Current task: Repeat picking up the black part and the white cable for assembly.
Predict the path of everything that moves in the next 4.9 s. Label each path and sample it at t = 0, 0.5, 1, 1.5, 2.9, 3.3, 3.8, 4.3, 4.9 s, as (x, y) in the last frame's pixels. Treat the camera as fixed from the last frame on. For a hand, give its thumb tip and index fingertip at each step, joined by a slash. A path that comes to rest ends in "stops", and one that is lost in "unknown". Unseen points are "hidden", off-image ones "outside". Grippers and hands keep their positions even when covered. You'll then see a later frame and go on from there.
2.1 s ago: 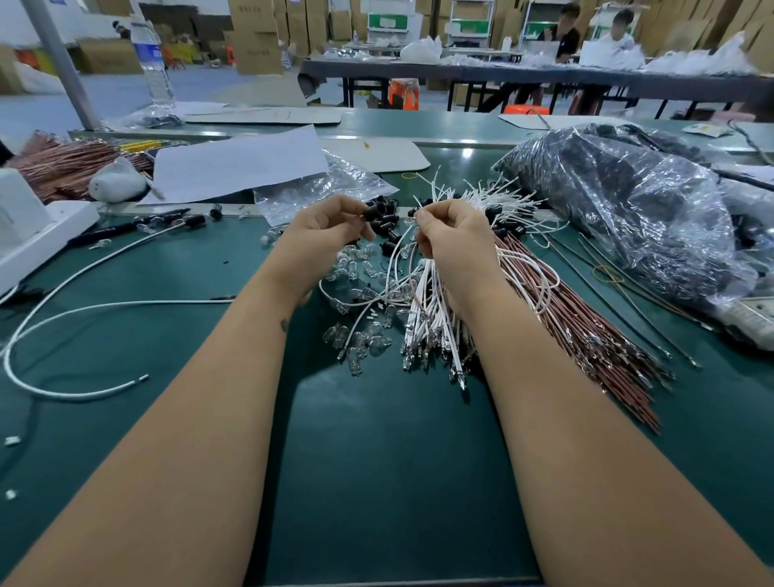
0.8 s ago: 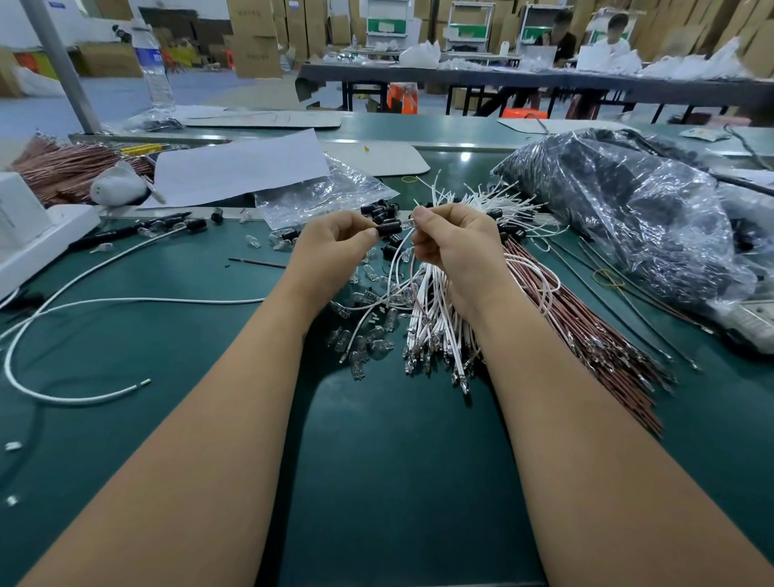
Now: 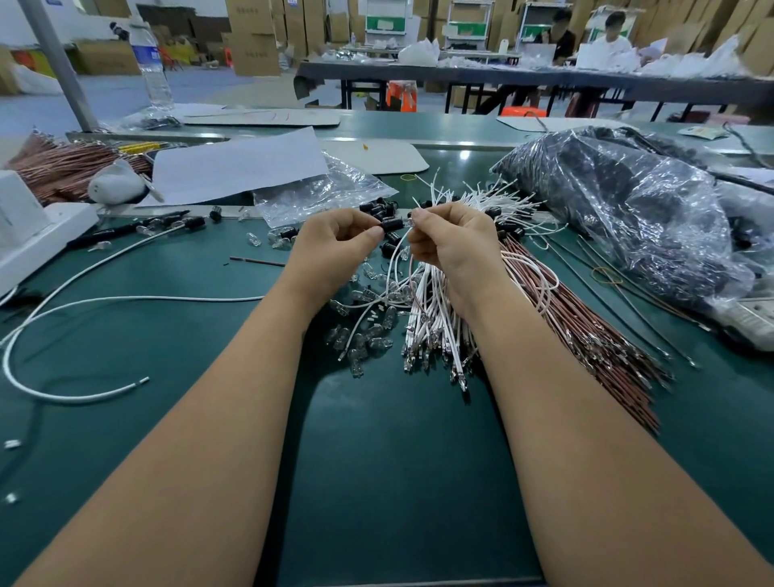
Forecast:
white and brown cable with black socket: (242, 299) (241, 298) (239, 298) (238, 299) (241, 300) (237, 302) (228, 301) (226, 301) (220, 302)
right hand: (414, 215)/(416, 221) (413, 216)/(411, 224) (410, 217)/(412, 224) (407, 221)/(409, 228) (414, 216)/(416, 223) (407, 217)/(408, 221) (410, 216)/(411, 218) (403, 226)/(404, 229) (402, 231)/(404, 234)

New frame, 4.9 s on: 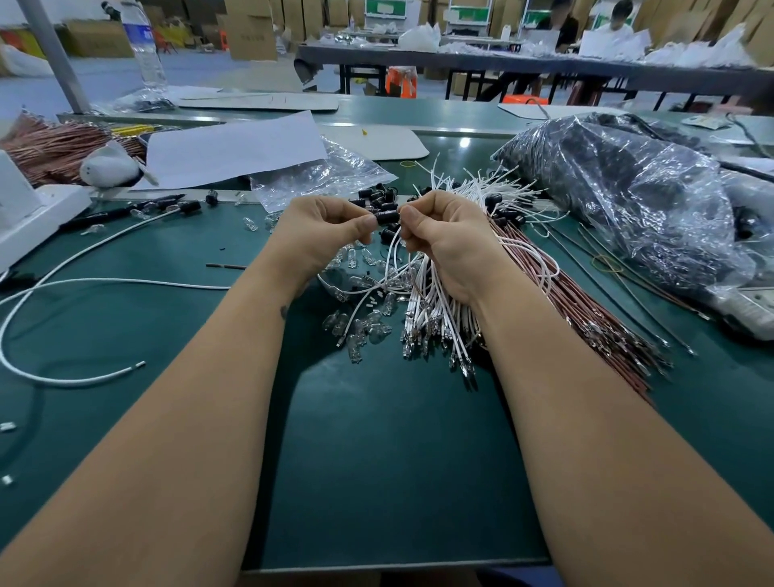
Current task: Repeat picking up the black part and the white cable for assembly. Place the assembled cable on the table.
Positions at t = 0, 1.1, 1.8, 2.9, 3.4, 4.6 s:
white and brown cable with black socket: (218, 287) (207, 293) (214, 290) (217, 290) (222, 290) (148, 251)
left hand: (377, 222)/(378, 223) (339, 205)/(342, 214) (368, 213)/(370, 214) (373, 218)/(373, 219) (376, 222)/(376, 223) (256, 163)/(256, 166)
right hand: (402, 217)/(404, 220) (345, 280)/(352, 278) (408, 197)/(404, 191) (399, 221)/(400, 215) (395, 224)/(397, 219) (429, 194)/(418, 187)

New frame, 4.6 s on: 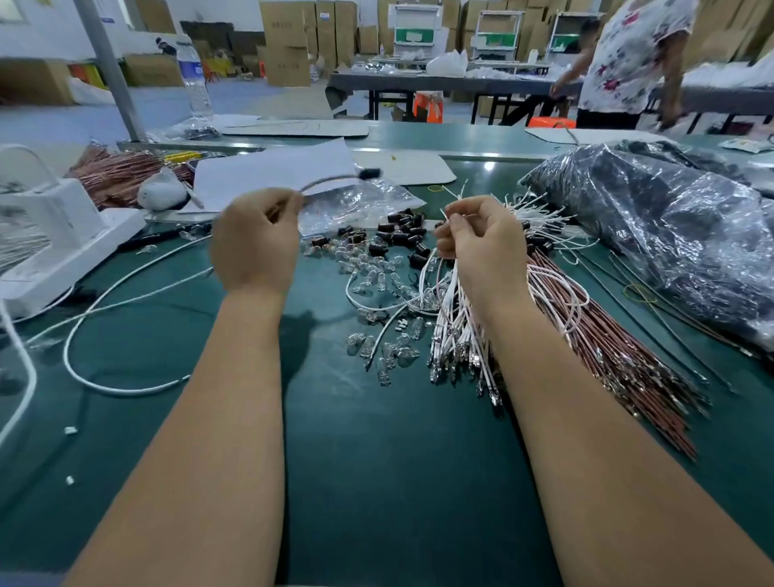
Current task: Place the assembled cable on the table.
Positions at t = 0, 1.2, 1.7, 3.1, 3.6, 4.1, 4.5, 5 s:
white and brown cable with black socket: (200, 275) (169, 278) stops
white cable: hidden (465, 216) (428, 206) (544, 263) (532, 263) stops
black plastic socket: hidden hidden hidden hidden (387, 240) (401, 227) stops
left hand: (295, 191)/(295, 193) (298, 230)/(292, 192) (391, 211)/(394, 221) (400, 256)/(412, 228) (398, 253)/(403, 232) (400, 241)/(387, 215) (395, 241)/(385, 215) (401, 242)/(392, 214)
right hand: (457, 220)/(447, 214) (493, 229)/(482, 229) (490, 212)/(479, 208) (454, 239)/(445, 244) (448, 240)/(432, 234) (449, 237)/(431, 231) (451, 237)/(434, 232) (444, 238)/(429, 233)

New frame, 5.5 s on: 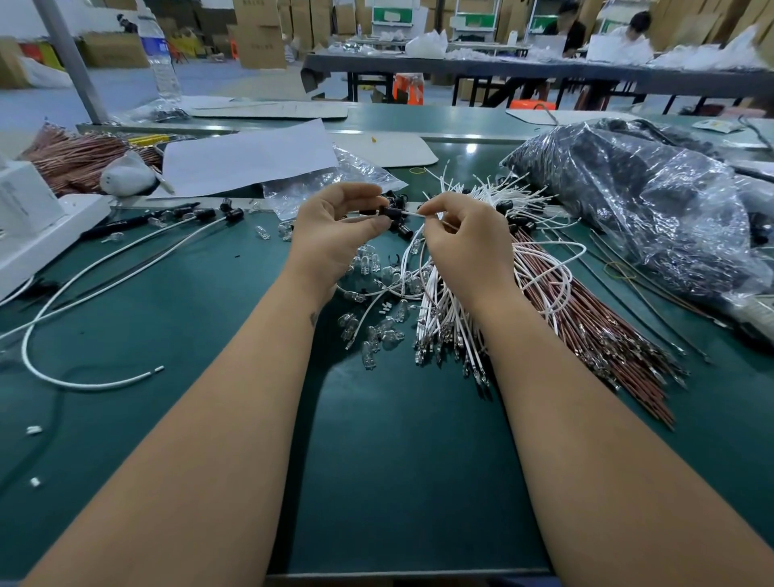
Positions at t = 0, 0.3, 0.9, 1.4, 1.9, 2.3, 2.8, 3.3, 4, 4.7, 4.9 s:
white cable: (520, 243) (515, 242) (508, 239) (389, 214) (298, 236) (256, 269) (259, 280) (262, 280) (262, 278) (264, 276) (263, 253)
black plastic socket: (393, 213) (397, 216) (403, 227) (431, 218) (406, 218) (425, 218) (410, 224) (388, 219) (390, 214) (399, 208) (400, 211)
left hand: (389, 227)/(379, 196) (396, 233)/(386, 197) (400, 243)/(394, 210) (327, 214)/(345, 204) (388, 208)/(397, 208) (323, 220)/(338, 193) (350, 222)/(368, 219) (371, 210)/(376, 214) (378, 215)/(382, 214) (383, 213)/(389, 214) (386, 214)/(388, 215)
right hand: (432, 218)/(415, 214) (423, 218)/(418, 216) (406, 231)/(400, 222) (448, 222)/(437, 212) (418, 217)/(412, 212) (445, 227)/(432, 220) (420, 228)/(411, 222) (421, 216)/(417, 211) (422, 211)/(417, 209) (428, 202)/(424, 198) (428, 208)/(418, 206)

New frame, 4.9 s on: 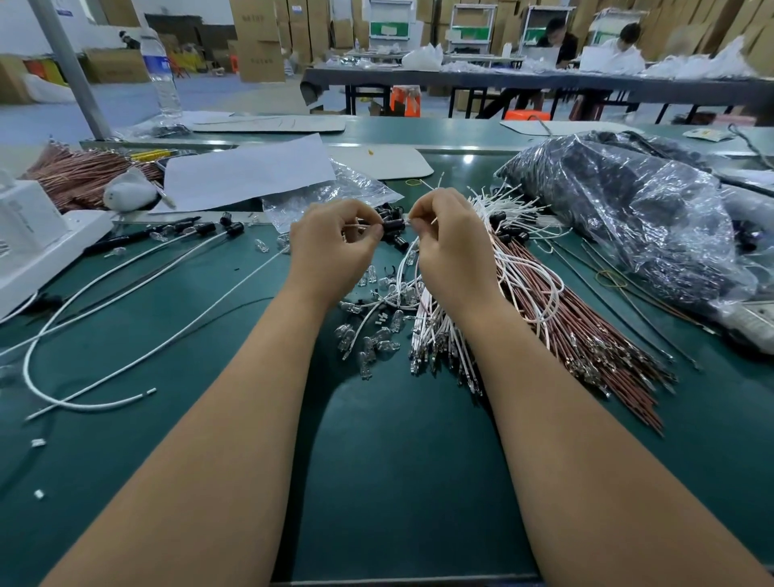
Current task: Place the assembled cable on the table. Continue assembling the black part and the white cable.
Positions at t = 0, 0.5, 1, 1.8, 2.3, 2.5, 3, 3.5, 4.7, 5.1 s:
white cable: (260, 267) (260, 294) (256, 299) (254, 303) (264, 295) (264, 298) (267, 296) (252, 303) (246, 306) (251, 301)
black plastic socket: (393, 225) (396, 224) (400, 225) (407, 224) (402, 241) (402, 241) (402, 228) (383, 223) (398, 237) (397, 231)
brown wire: hidden hidden hidden hidden hidden (525, 260) (511, 156) (441, 208) (423, 229) (411, 231)
left hand: (379, 227)/(381, 228) (382, 229)/(384, 229) (389, 228)/(390, 230) (389, 222)/(391, 223) (391, 236)/(391, 238) (389, 235)/(389, 238) (388, 226)/(390, 230) (371, 222)/(374, 224) (386, 243)/(389, 233) (384, 237)/(387, 226)
right hand: (420, 221)/(411, 220) (422, 219)/(415, 218) (424, 219)/(413, 205) (438, 199)/(435, 199) (534, 255)/(542, 252) (537, 263)/(537, 259) (523, 166)/(520, 159) (441, 207)/(434, 205) (433, 228)/(420, 209) (411, 233)/(399, 215)

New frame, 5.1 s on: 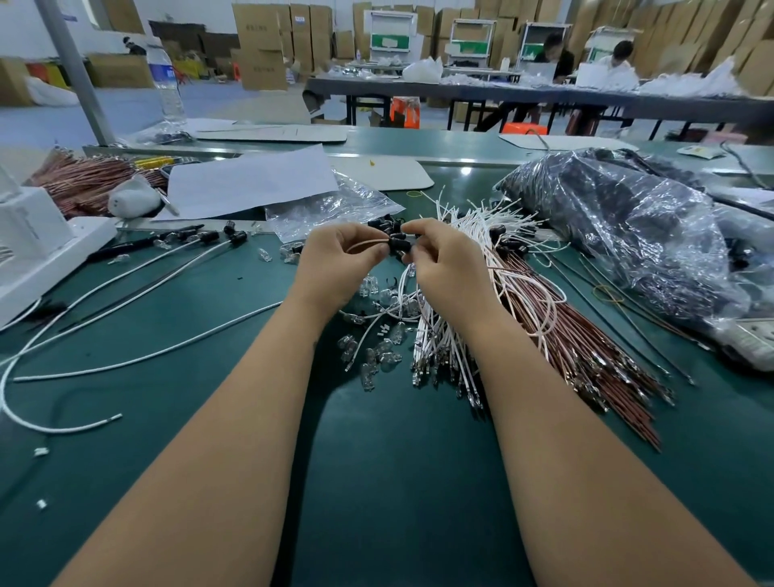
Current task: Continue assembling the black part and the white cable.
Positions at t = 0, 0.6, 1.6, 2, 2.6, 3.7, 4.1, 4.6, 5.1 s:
white cable: (254, 311) (253, 282) (255, 293) (258, 302) (258, 304) (247, 306) (255, 292) (252, 277) (255, 279)
black plastic socket: (399, 244) (399, 245) (386, 233) (401, 240) (400, 235) (389, 248) (373, 238) (370, 231) (384, 228)
brown wire: (412, 244) (373, 243) (356, 244) (369, 251) (364, 249) (357, 259) (334, 248) (338, 245) (346, 246)
left hand: (386, 249)/(389, 239) (368, 241)/(377, 205) (371, 240)/(373, 237) (387, 248)/(390, 247) (391, 243)/(387, 251) (390, 255)/(385, 255) (372, 244)/(377, 232) (372, 240)/(374, 221) (383, 240)/(383, 226)
right hand: (413, 247)/(401, 229) (411, 244)/(403, 243) (423, 231)/(418, 231) (419, 239)/(413, 237) (408, 239)/(404, 237) (393, 247)/(397, 246) (374, 262)/(375, 236) (377, 259)/(371, 224) (378, 242)/(380, 221)

